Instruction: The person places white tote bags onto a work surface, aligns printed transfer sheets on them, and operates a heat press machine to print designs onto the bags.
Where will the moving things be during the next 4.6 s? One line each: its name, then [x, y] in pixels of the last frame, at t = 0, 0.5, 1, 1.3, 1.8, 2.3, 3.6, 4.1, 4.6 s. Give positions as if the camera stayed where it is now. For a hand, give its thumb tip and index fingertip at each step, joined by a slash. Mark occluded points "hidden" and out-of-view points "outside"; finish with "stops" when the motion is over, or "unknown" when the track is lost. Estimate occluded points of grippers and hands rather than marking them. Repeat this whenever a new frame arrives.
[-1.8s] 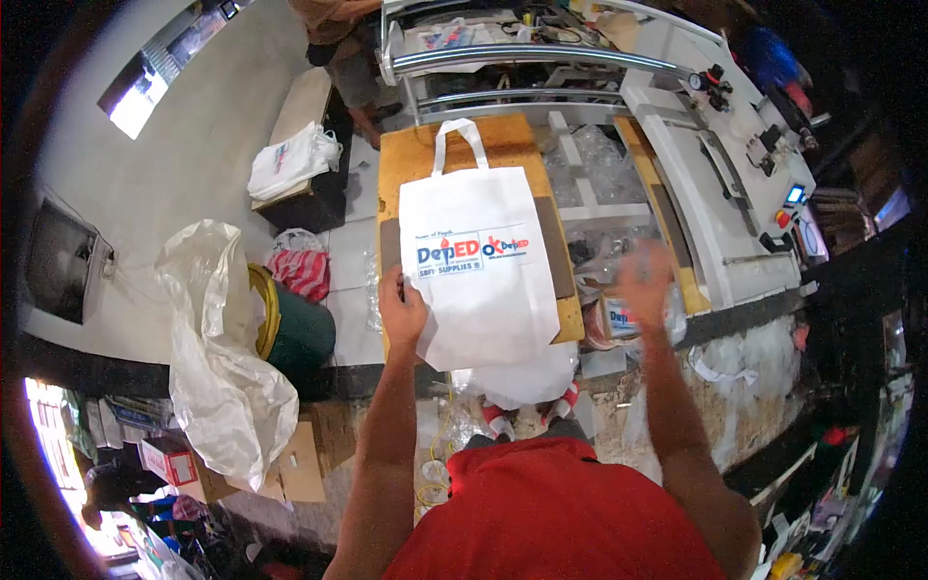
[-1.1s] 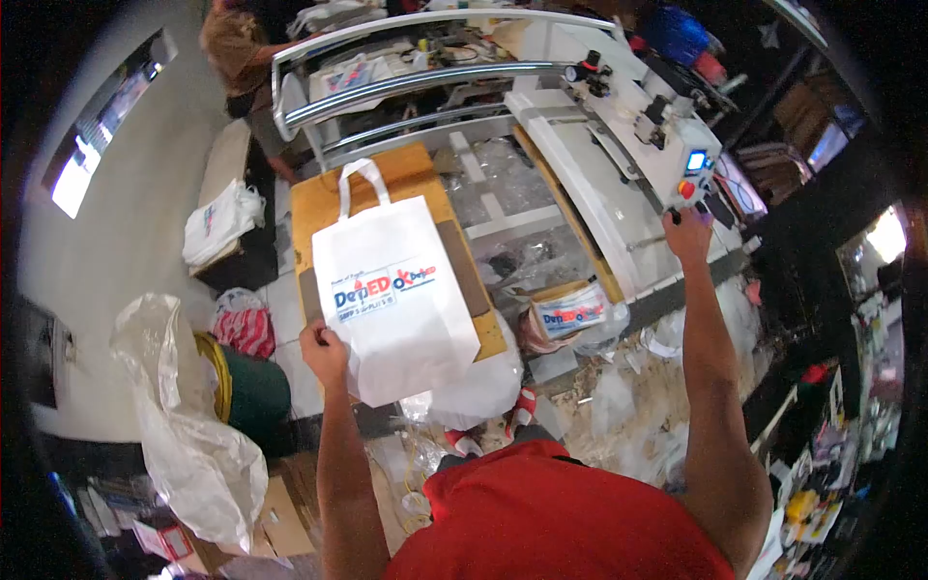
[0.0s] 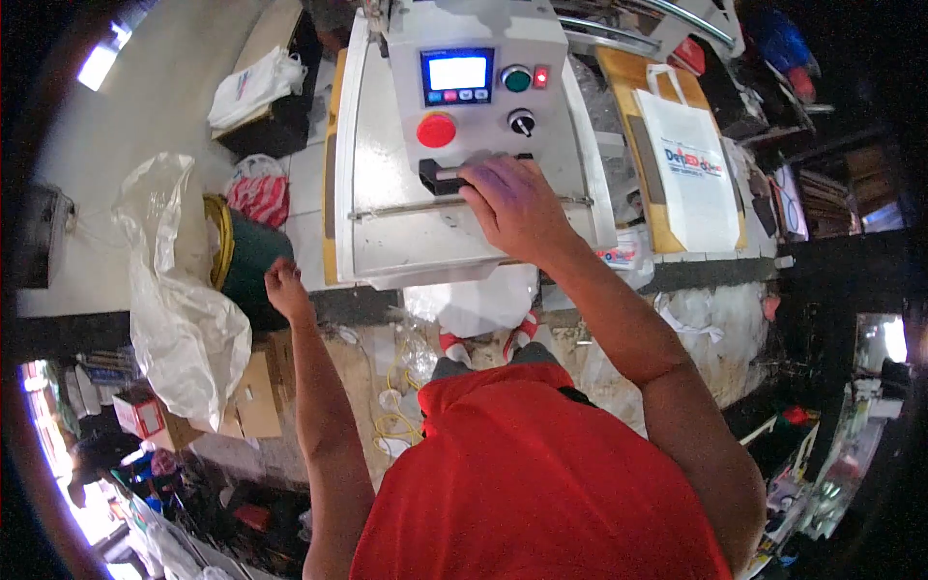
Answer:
sliding heat press head: [467, 130] [601, 83] stops
white tote bag: [481, 302] [481, 302] [478, 309] [484, 293] [647, 381] [775, 125] [688, 177] stops
printed logo transfer sheet: [621, 257] [621, 257] [621, 257] [621, 257] [621, 257] [621, 257] [621, 257] [621, 257] [601, 242]
left hand: [283, 262]/[284, 258] [451, 495]/[447, 496] [552, 533]/[555, 536] [548, 509]/[541, 512] [606, 386]/[584, 369] [745, 163]/[751, 143] [666, 210]/[663, 193] [559, 458]/[551, 455] [550, 450]/[544, 447]
right hand: [465, 196]/[468, 176] [524, 313]/[531, 310] [514, 274]/[517, 265] [534, 278]/[532, 272] [698, 331]/[697, 302] [814, 196]/[816, 185] [757, 217]/[755, 214] [602, 260]/[603, 243] [596, 229]/[596, 226]

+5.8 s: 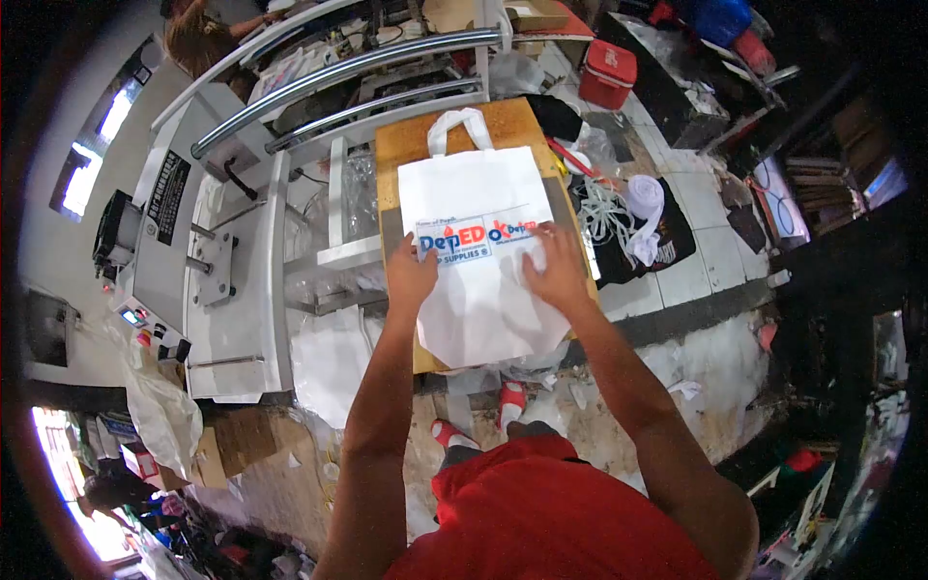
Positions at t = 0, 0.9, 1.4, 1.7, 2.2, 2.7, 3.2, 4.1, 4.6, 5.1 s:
sliding heat press head: [215, 264] [215, 264] [215, 264] [215, 264] [215, 264] [215, 264] [215, 264] [202, 265] [257, 251] [356, 227]
printed logo transfer sheet: [478, 239] [480, 245] [481, 244] [481, 244] [481, 244] [481, 244] [468, 242] [473, 244] [477, 245] [514, 258]
left hand: [430, 250]/[414, 234] [432, 277]/[424, 256] [431, 278]/[423, 257] [431, 277]/[423, 256] [431, 277]/[422, 255] [411, 285]/[400, 262] [177, 365]/[159, 357] [193, 356]/[181, 340] [247, 339]/[243, 331] [356, 340]/[347, 319]
right hand: [535, 249]/[542, 226] [526, 265]/[530, 243] [526, 265]/[530, 243] [525, 265]/[530, 242] [526, 265]/[530, 243] [525, 265]/[532, 237] [522, 262]/[531, 229] [524, 264]/[535, 230] [525, 263]/[540, 230] [420, 339]/[409, 310]

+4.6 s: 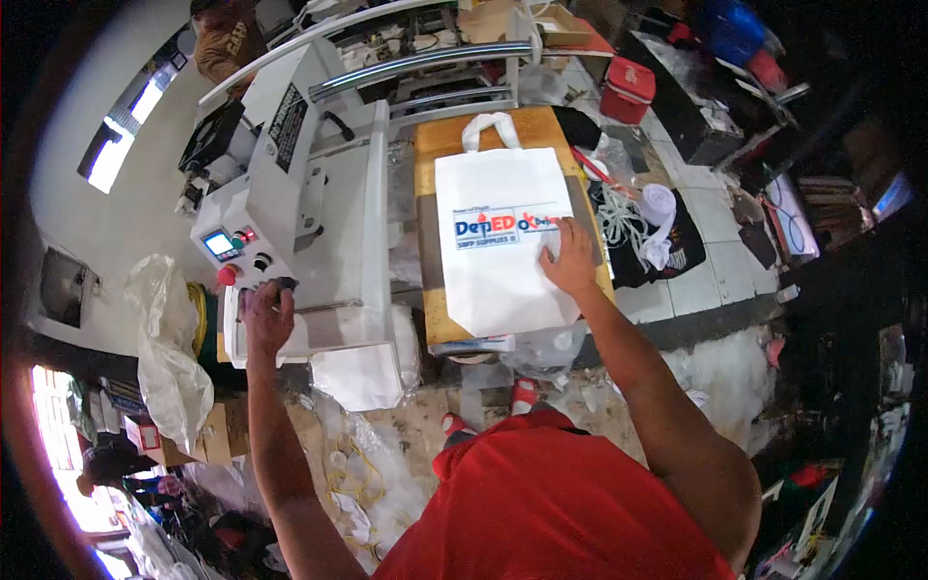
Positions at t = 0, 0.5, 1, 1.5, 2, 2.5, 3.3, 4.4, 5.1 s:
sliding heat press head: [297, 225] [396, 207] [466, 199] [455, 200] [424, 226] [330, 211] stops
white tote bag: [357, 374] [357, 374] [357, 374] [403, 366] [386, 356] [367, 446] [166, 242] [269, 291] [273, 291]
printed logo transfer sheet: [506, 225] [543, 220] hidden hidden hidden hidden hidden hidden hidden
left hand: [288, 291]/[285, 284] [399, 289]/[394, 267] [356, 389]/[357, 388] [353, 384]/[348, 377] [338, 376]/[334, 369] [322, 446]/[311, 430] [128, 287]/[120, 276] [218, 318]/[217, 304] [297, 452]/[298, 448]
right hand: [547, 246]/[562, 216] [459, 285]/[453, 256] [518, 245]/[517, 243] [633, 254]/[634, 236] [614, 240]/[618, 228] [411, 452]/[415, 449] [178, 257]/[175, 244] [279, 304]/[278, 290] [452, 327]/[455, 312]

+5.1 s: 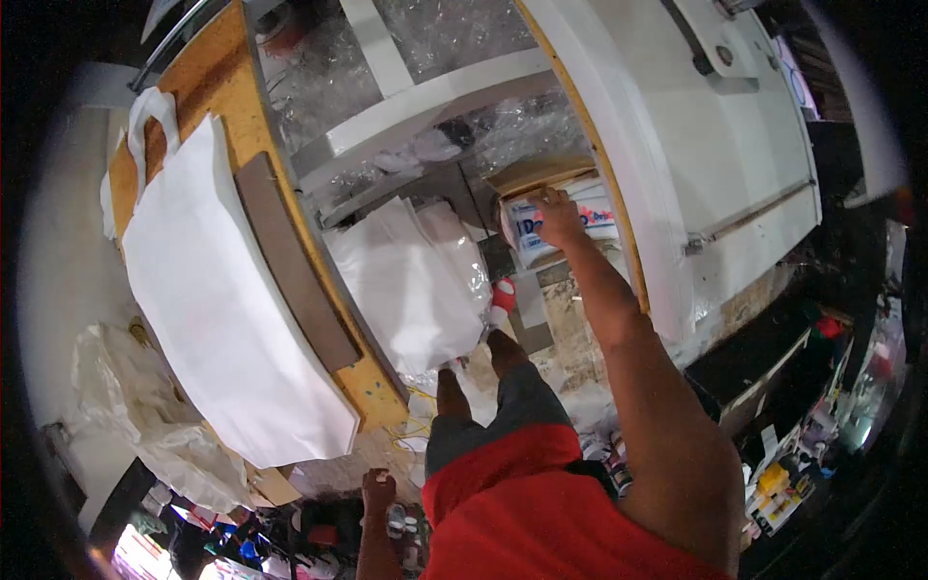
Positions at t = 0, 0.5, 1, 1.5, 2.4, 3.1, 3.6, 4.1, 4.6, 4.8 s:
printed logo transfer sheet: [563, 220] [559, 222] [441, 522] [162, 399] [155, 414] [149, 438] [146, 450] [143, 463] [141, 476] [143, 467]
left hand: [387, 474]/[383, 467] [412, 440]/[409, 429] [406, 492]/[380, 464] [172, 356]/[162, 338] [185, 394]/[166, 377] stops
right hand: [538, 221]/[535, 198] [544, 203]/[540, 199] [454, 461]/[444, 448] [223, 395]/[194, 371] [242, 375]/[220, 345] [241, 378]/[219, 351] [240, 376]/[220, 348] stops

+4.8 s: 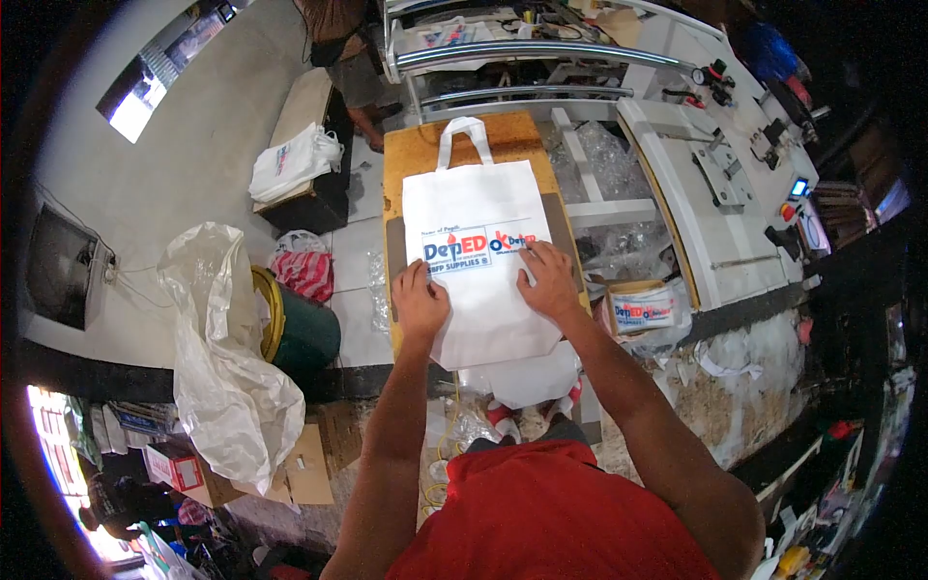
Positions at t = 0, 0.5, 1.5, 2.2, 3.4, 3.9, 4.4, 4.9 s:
sliding heat press head: [721, 180] [721, 180] [727, 165] [594, 202] [539, 239] [553, 174] stops
white tote bag: [525, 381] [525, 381] [525, 381] [525, 381] [549, 329] [593, 361] [731, 401] [774, 180]
left hand: [431, 281]/[424, 261] [416, 279]/[411, 259] [405, 276]/[402, 265] [463, 288]/[466, 274] [485, 290]/[456, 280] [541, 440]/[515, 433] [662, 378]/[651, 359] [722, 195]/[717, 175]

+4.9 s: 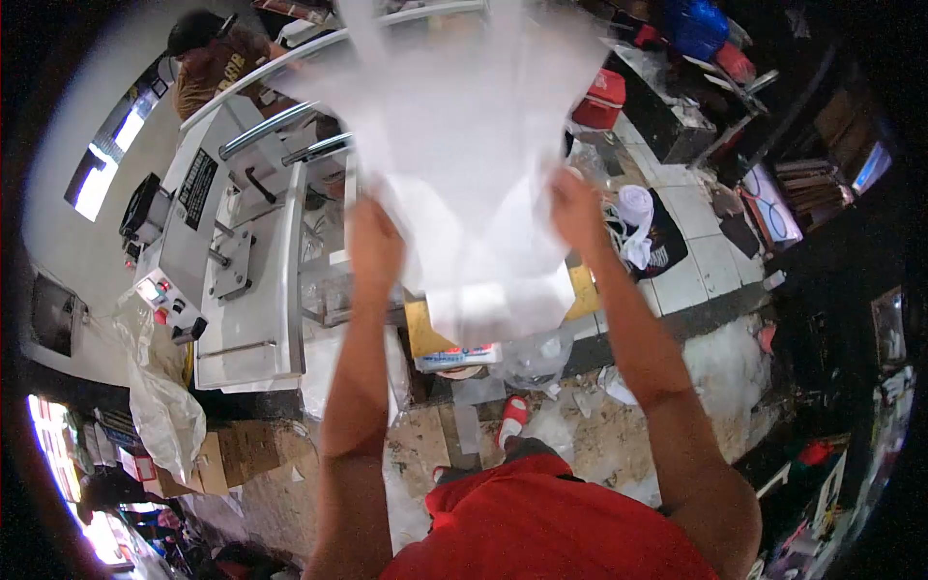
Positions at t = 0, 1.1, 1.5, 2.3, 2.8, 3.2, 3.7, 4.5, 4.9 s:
white tote bag: [464, 174] [488, 249] stops
printed logo transfer sheet: [458, 355] [458, 355] [458, 355] [458, 355] [458, 355] [441, 346] [428, 342] [484, 246] [481, 234]
left hand: [371, 228]/[362, 206] [435, 304]/[420, 307] [434, 307]/[422, 306] [428, 311]/[420, 306] [408, 445]/[405, 438] [416, 524]/[413, 519] [405, 446]/[400, 437] [436, 254]/[435, 253] [444, 255]/[432, 242]
right hand: [558, 196]/[558, 180] [557, 272]/[570, 265] [559, 271]/[569, 266] [559, 272]/[568, 266] [505, 361]/[506, 350] [439, 337]/[440, 327] [438, 340]/[439, 338] [568, 226]/[577, 211] [524, 250]/[529, 230]

